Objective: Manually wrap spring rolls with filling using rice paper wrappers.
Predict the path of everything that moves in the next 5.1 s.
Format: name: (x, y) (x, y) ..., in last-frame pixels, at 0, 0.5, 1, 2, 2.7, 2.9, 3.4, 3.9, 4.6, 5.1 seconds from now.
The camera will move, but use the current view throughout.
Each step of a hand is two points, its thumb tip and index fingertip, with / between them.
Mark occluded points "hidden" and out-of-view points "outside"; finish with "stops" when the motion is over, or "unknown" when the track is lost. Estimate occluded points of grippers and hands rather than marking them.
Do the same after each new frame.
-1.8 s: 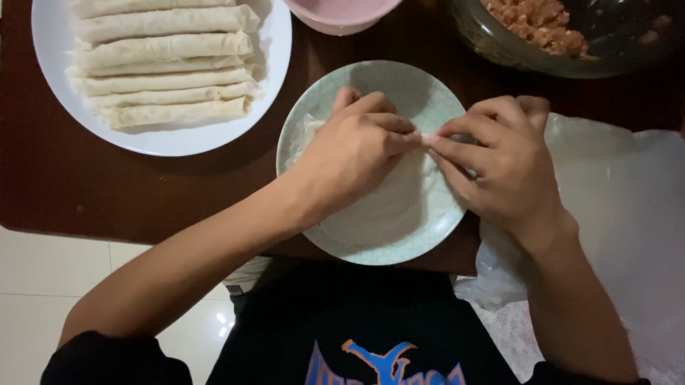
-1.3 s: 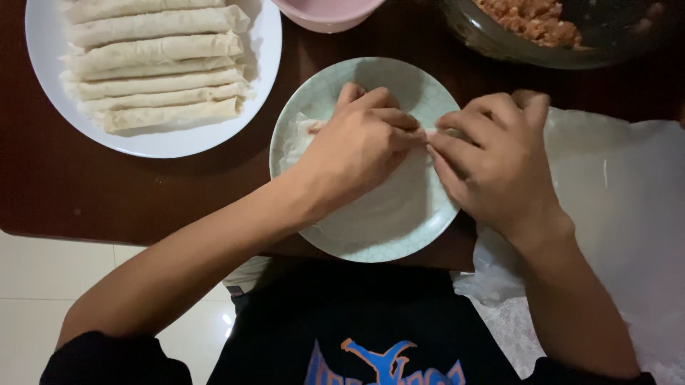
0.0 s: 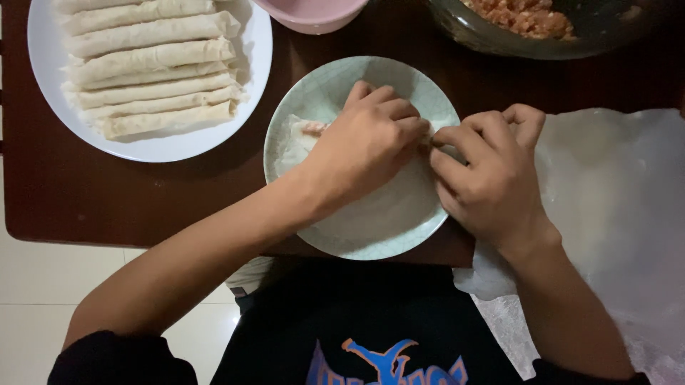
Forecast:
rice paper wrapper with meat filling: (367, 171) (371, 172) (369, 172) (370, 168) (362, 165) (357, 167) (353, 174) (350, 178) (344, 181) (352, 180)
left hand: (417, 146)/(424, 133) (411, 145)/(422, 132) (418, 146)/(421, 140) (377, 145)/(389, 131) (339, 145)/(354, 130) (310, 146)/(321, 115) (301, 139)/(303, 113) (257, 179)/(256, 149) (286, 189)/(255, 157) (282, 177)/(267, 170)
right hand: (433, 164)/(434, 157) (426, 185)/(436, 178) (418, 189)/(429, 180) (399, 142)/(402, 133) (378, 141)/(378, 132) (378, 143)/(378, 133) (377, 147)/(378, 139) (311, 145)/(303, 123) (300, 140)/(293, 140) (302, 139)/(284, 138)

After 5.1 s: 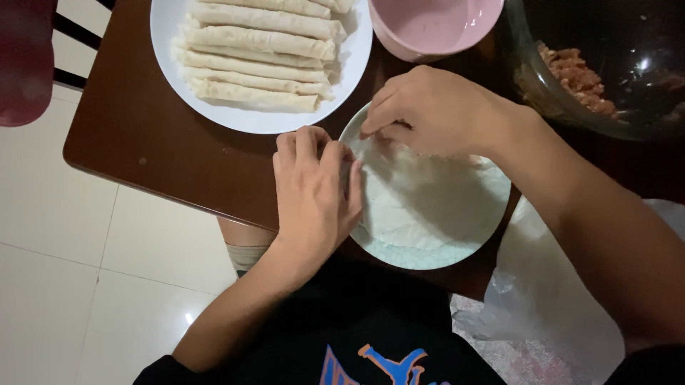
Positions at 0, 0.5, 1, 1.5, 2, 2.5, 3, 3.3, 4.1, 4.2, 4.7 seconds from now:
rice paper wrapper with meat filling: (422, 187) (423, 186) (418, 183) (418, 180) (423, 177) (421, 180) (421, 183) (420, 182) (443, 172) (446, 175) (437, 183)
left hand: (357, 166)/(347, 156) (366, 178)/(359, 147) (355, 195)/(364, 152) (368, 196)/(361, 153) (380, 230)/(366, 178) (378, 229)/(367, 177) (361, 224)/(357, 174) (365, 247)/(360, 195) (397, 197)/(401, 153) (427, 177)/(444, 138) (489, 157)/(523, 149)
right hand: (383, 138)/(366, 132) (396, 138)/(372, 139) (387, 138)/(375, 133) (383, 135)/(373, 128) (378, 140)/(382, 132) (386, 142)/(372, 135) (385, 146)/(374, 138) (385, 150)/(372, 138) (546, 205)/(549, 173) (532, 216)/(543, 190) (491, 217)/(518, 213)

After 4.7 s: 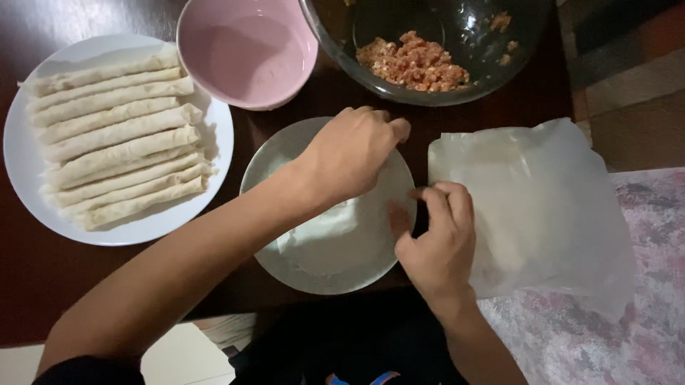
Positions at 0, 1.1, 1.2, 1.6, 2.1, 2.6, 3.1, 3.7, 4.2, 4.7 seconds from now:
left hand: (369, 159)/(394, 137) (379, 178)/(395, 172) (387, 180)/(393, 178) (380, 188)/(376, 184) (373, 196)/(371, 185) (378, 190)/(383, 176) (370, 189)/(369, 177) (369, 195)/(377, 184) (379, 194)/(374, 181) (376, 201)/(378, 186)
right hand: (397, 210)/(417, 195) (403, 211)/(413, 196) (401, 225)/(412, 203) (395, 231)/(394, 222) (393, 235)/(397, 235) (395, 236)/(397, 229) (395, 233)/(395, 221) (413, 220)/(400, 202) (407, 244)/(399, 232) (388, 241)/(395, 214)

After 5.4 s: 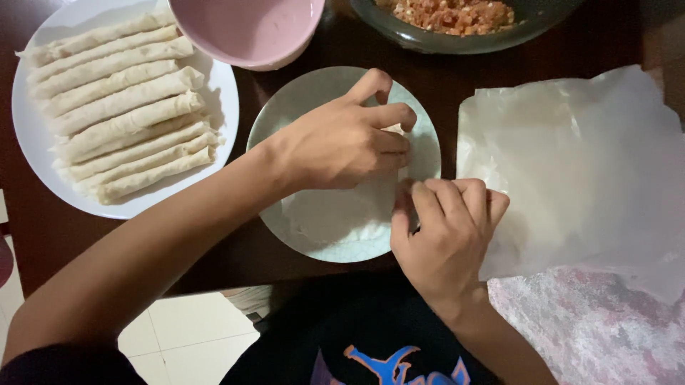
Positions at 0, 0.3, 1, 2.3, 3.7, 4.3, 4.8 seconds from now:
rice paper wrapper with meat filling: (345, 182) (345, 182) (341, 176) (315, 178) (311, 183) stops
left hand: (382, 175)/(395, 164) (387, 172)/(391, 159) (377, 170)/(390, 155) (271, 156)/(273, 146) (259, 170)/(271, 158) (283, 173)/(279, 160) (253, 177)/(274, 155)
right hand: (403, 201)/(413, 188) (405, 206)/(409, 183) (396, 205)/(403, 203) (359, 148)/(355, 133) (359, 165)/(344, 152) (344, 171)/(341, 160) (365, 173)/(355, 157)

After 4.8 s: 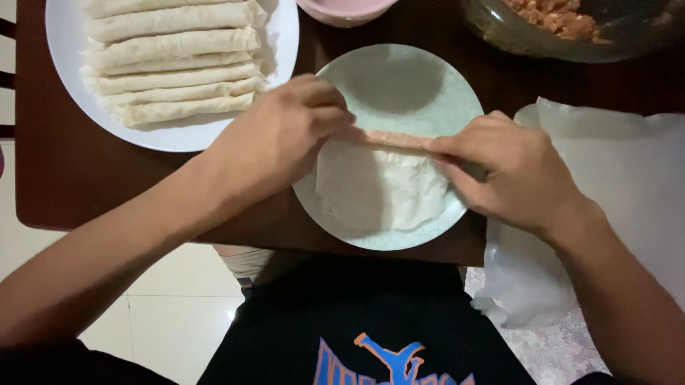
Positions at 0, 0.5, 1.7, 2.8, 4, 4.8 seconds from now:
rice paper wrapper with meat filling: (385, 166) (387, 163) (388, 152) (387, 149) (377, 151) (373, 151)
left hand: (324, 141)/(354, 125) (336, 131)/(328, 124) (320, 142)/(346, 124) (360, 128)/(365, 116) (327, 131)/(342, 117) (328, 158)/(345, 137)
right hand: (437, 167)/(432, 148) (447, 152)/(446, 135) (450, 140)/(449, 131) (425, 135)/(422, 111) (408, 143)/(414, 130) (386, 149)/(380, 136)

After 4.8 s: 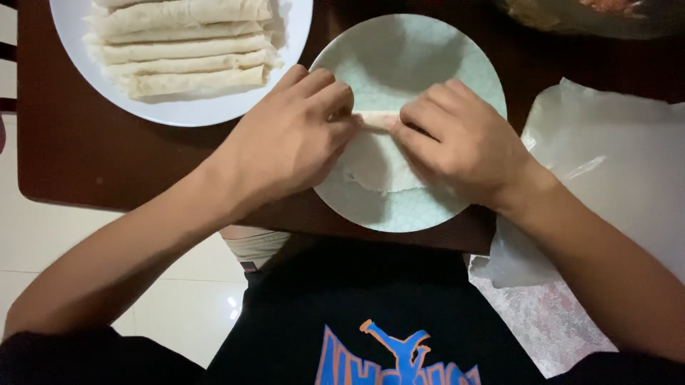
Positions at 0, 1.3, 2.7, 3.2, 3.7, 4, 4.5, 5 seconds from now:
rice paper wrapper with meat filling: (385, 139) (395, 135) (383, 149) (383, 152) (389, 151) (391, 147) (402, 144) (409, 141)
left hand: (337, 144)/(356, 123) (322, 125)/(342, 106) (360, 139)/(353, 122) (342, 168)/(351, 155) (325, 165)/(349, 152) (323, 148)/(342, 143) (367, 159)/(379, 146) (399, 150)/(404, 135)
right hand: (398, 138)/(394, 123) (454, 128)/(442, 100) (397, 147)/(390, 121) (405, 167)/(396, 147) (441, 162)/(434, 148) (443, 157)/(445, 145) (451, 156)/(448, 147) (455, 154)/(456, 144)

